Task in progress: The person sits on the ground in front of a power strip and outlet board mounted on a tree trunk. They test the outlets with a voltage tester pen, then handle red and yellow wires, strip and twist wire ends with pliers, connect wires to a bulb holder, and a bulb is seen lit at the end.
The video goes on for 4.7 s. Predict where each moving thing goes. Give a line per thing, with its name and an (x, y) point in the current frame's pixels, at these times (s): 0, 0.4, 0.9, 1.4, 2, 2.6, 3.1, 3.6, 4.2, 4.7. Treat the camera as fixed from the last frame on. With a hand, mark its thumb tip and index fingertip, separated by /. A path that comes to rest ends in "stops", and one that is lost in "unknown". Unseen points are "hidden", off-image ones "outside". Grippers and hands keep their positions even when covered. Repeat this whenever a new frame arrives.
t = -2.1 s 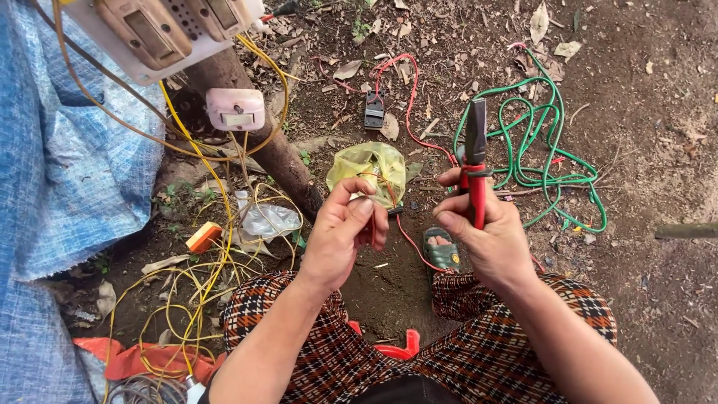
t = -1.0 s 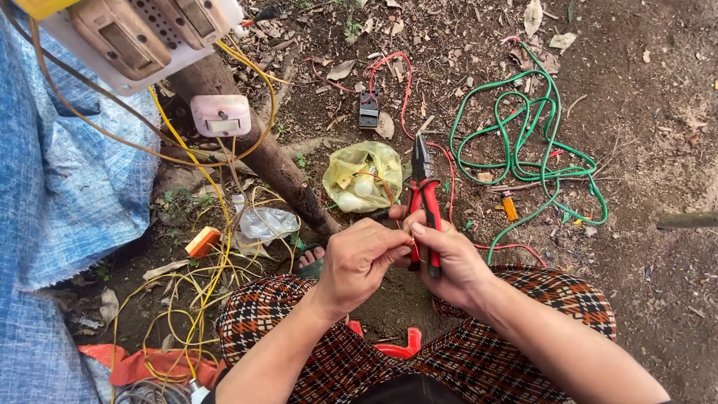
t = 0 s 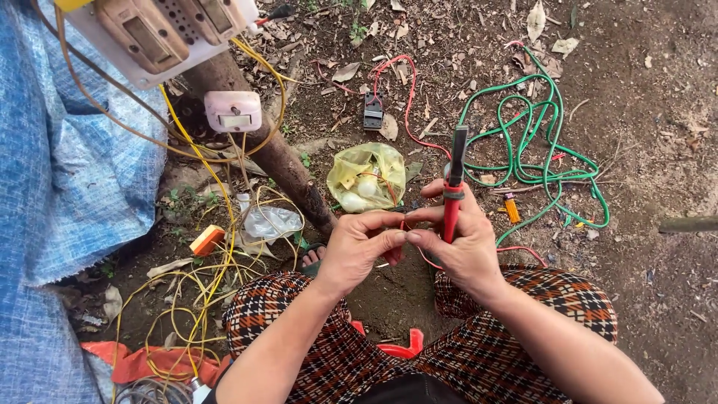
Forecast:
red-handled pliers: (454, 185) (464, 189) (472, 170) (500, 147) (455, 170) (448, 181) (452, 170) (450, 181) (448, 179) (455, 184)
short red wire: (402, 228) (408, 233) (403, 231) (407, 238) (398, 222) (404, 231) (408, 225) (409, 233) (413, 230) (420, 230)
left hand: (407, 236)/(410, 225) (415, 242)/(421, 235) (396, 228)/(408, 227) (404, 235)/(417, 241) (400, 229)/(409, 215) (405, 229)/(409, 228) (407, 228)/(414, 229) (409, 232)/(418, 235) (410, 228)/(420, 235) (419, 228)/(425, 236)
right hand: (405, 236)/(408, 215) (417, 226)/(419, 219) (431, 216)/(432, 200) (444, 199)/(449, 195) (419, 221)/(420, 183) (411, 225)/(410, 216) (420, 219)/(419, 219) (414, 227)/(415, 222) (416, 228)/(419, 223) (427, 226)/(427, 224)

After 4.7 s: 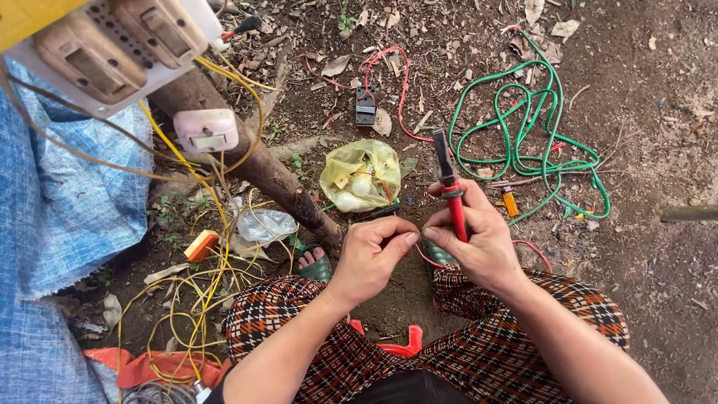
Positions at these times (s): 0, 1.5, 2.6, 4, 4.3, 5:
red-handled pliers: (451, 186) (491, 180) (455, 175) (471, 180) (455, 183) (431, 132)
yellow outlet-board lead wire: (249, 81) (249, 81) (249, 81) (249, 81) (255, 98) (276, 58)
left hand: (415, 233)/(421, 240) (398, 202)/(397, 198) (341, 197)/(293, 154) (301, 230)/(303, 204) (330, 92)/(266, 71) (328, 77)/(324, 70)
right hand: (422, 231)/(423, 228) (455, 223)/(454, 210) (430, 213)/(436, 180) (436, 212)/(441, 178) (422, 218)/(427, 185) (408, 169)/(411, 137)

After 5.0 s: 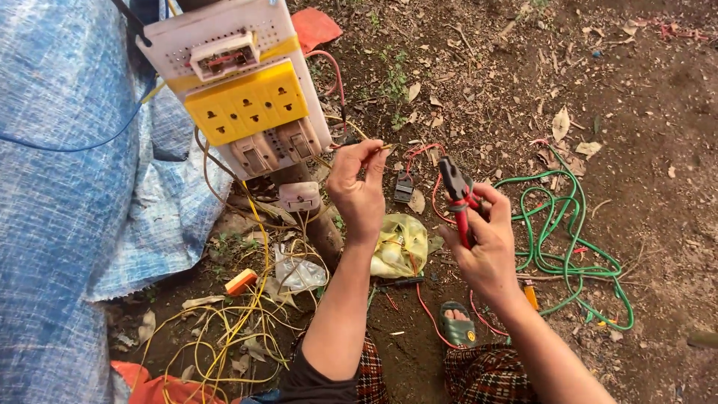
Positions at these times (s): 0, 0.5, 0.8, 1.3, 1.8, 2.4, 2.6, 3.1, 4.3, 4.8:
red-handled pliers: (460, 200) (438, 188) (435, 189) (434, 194) (430, 194) (430, 193) (427, 193) (421, 197) (418, 201) (417, 201)
yellow outlet-board lead wire: (362, 136) (349, 133) (358, 132) (371, 138) (378, 138) (376, 143) (374, 145) stops
left hand: (384, 147)/(382, 142) (395, 159)/(400, 151) (397, 164)/(404, 159) (410, 180)/(416, 174) (412, 180)/(419, 179) (405, 180)/(411, 168) (402, 185)/(406, 180) (397, 194)/(404, 192) (387, 196)/(401, 199) (400, 204)/(406, 200)
right hand: (438, 227)/(443, 201) (426, 207)/(439, 196) (428, 206)/(437, 193) (431, 204)/(434, 193) (437, 205)/(433, 202) (433, 204)/(435, 196) (429, 200)/(435, 186) (423, 198)/(432, 187) (424, 193)/(430, 190) (419, 206)/(419, 202)

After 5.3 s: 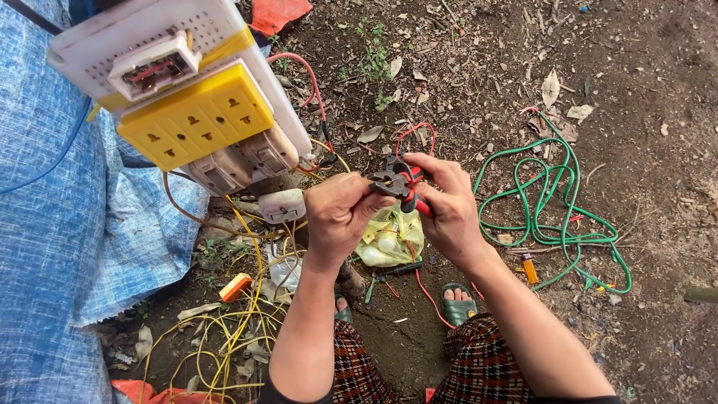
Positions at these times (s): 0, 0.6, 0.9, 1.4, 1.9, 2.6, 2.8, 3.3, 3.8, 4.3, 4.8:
red-handled pliers: (404, 187) (415, 181) (416, 178) (404, 189) (404, 186) (449, 159) (440, 173) (434, 179) (417, 188) (412, 193) (410, 197)
yellow outlet-board lead wire: (340, 159) (340, 165) (341, 165) (342, 162) (341, 163) (335, 147) (338, 146) (343, 145) (344, 146) (350, 145) (352, 145)
left hand: (397, 196)/(382, 205) (397, 187)/(385, 200) (397, 181)/(387, 197) (401, 187)/(370, 209) (402, 180)/(372, 210) (389, 162)/(383, 149) (375, 162)/(385, 154) (383, 167)/(392, 165) (383, 174)/(393, 174) (386, 180)/(395, 184) (386, 182)/(393, 187)
right hand: (404, 188)/(405, 195) (427, 172)/(421, 173) (422, 176)/(408, 173) (418, 216)/(386, 193) (411, 218)/(392, 204) (448, 198)/(428, 169) (437, 212)/(417, 178) (424, 221)/(410, 188) (423, 212)/(414, 197) (425, 207)/(416, 205) (423, 214)/(423, 182)

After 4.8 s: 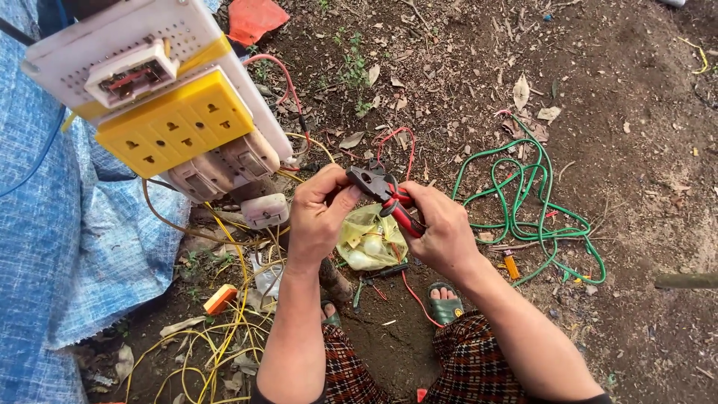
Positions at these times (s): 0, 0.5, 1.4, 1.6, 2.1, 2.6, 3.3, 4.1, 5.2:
red-handled pliers: (387, 199) (387, 196) (413, 170) (412, 180) (401, 193) (401, 193) (423, 166) (499, 192) hidden
yellow outlet-board lead wire: (325, 150) (328, 151) (328, 144) (331, 146) (330, 149) (330, 150) (329, 147) (313, 152) (369, 124)
left hand: (361, 185)/(369, 190) (362, 181)/(373, 189) (369, 175)/(372, 182) (359, 173)/(370, 164) (360, 177)/(373, 177) (363, 177)/(374, 181) (378, 177)/(371, 168) (352, 185)/(354, 165) outside
right hand: (402, 215)/(399, 184) (388, 215)/(410, 200) (398, 204)/(401, 186) (393, 212)/(391, 181) (391, 229)/(380, 200) (395, 228)/(388, 216) (412, 200)/(411, 187) (468, 223)/(469, 198) unknown

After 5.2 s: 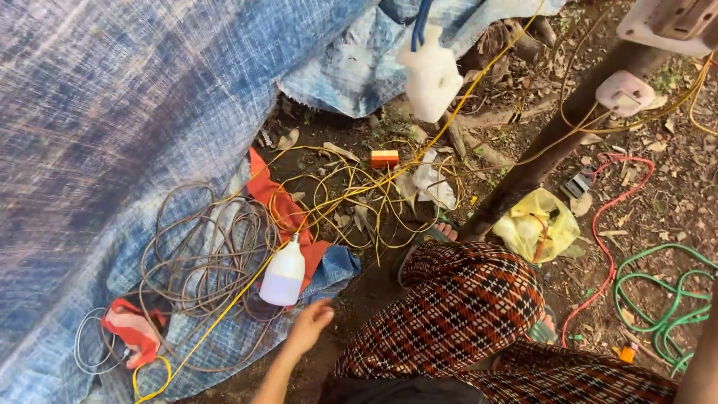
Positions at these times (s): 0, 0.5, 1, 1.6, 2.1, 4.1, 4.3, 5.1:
tangled thin yellow wire: (353, 202) (353, 202) (353, 202) (357, 185) (354, 186) (358, 183) (351, 183) (375, 175)
left hand: (330, 316)/(330, 300) (346, 252)/(339, 236) (353, 286)/(352, 265) (374, 213)/(376, 208) (372, 262)/(371, 254) (358, 222)/(358, 215) (356, 201)/(357, 192) (368, 203)/(372, 195)

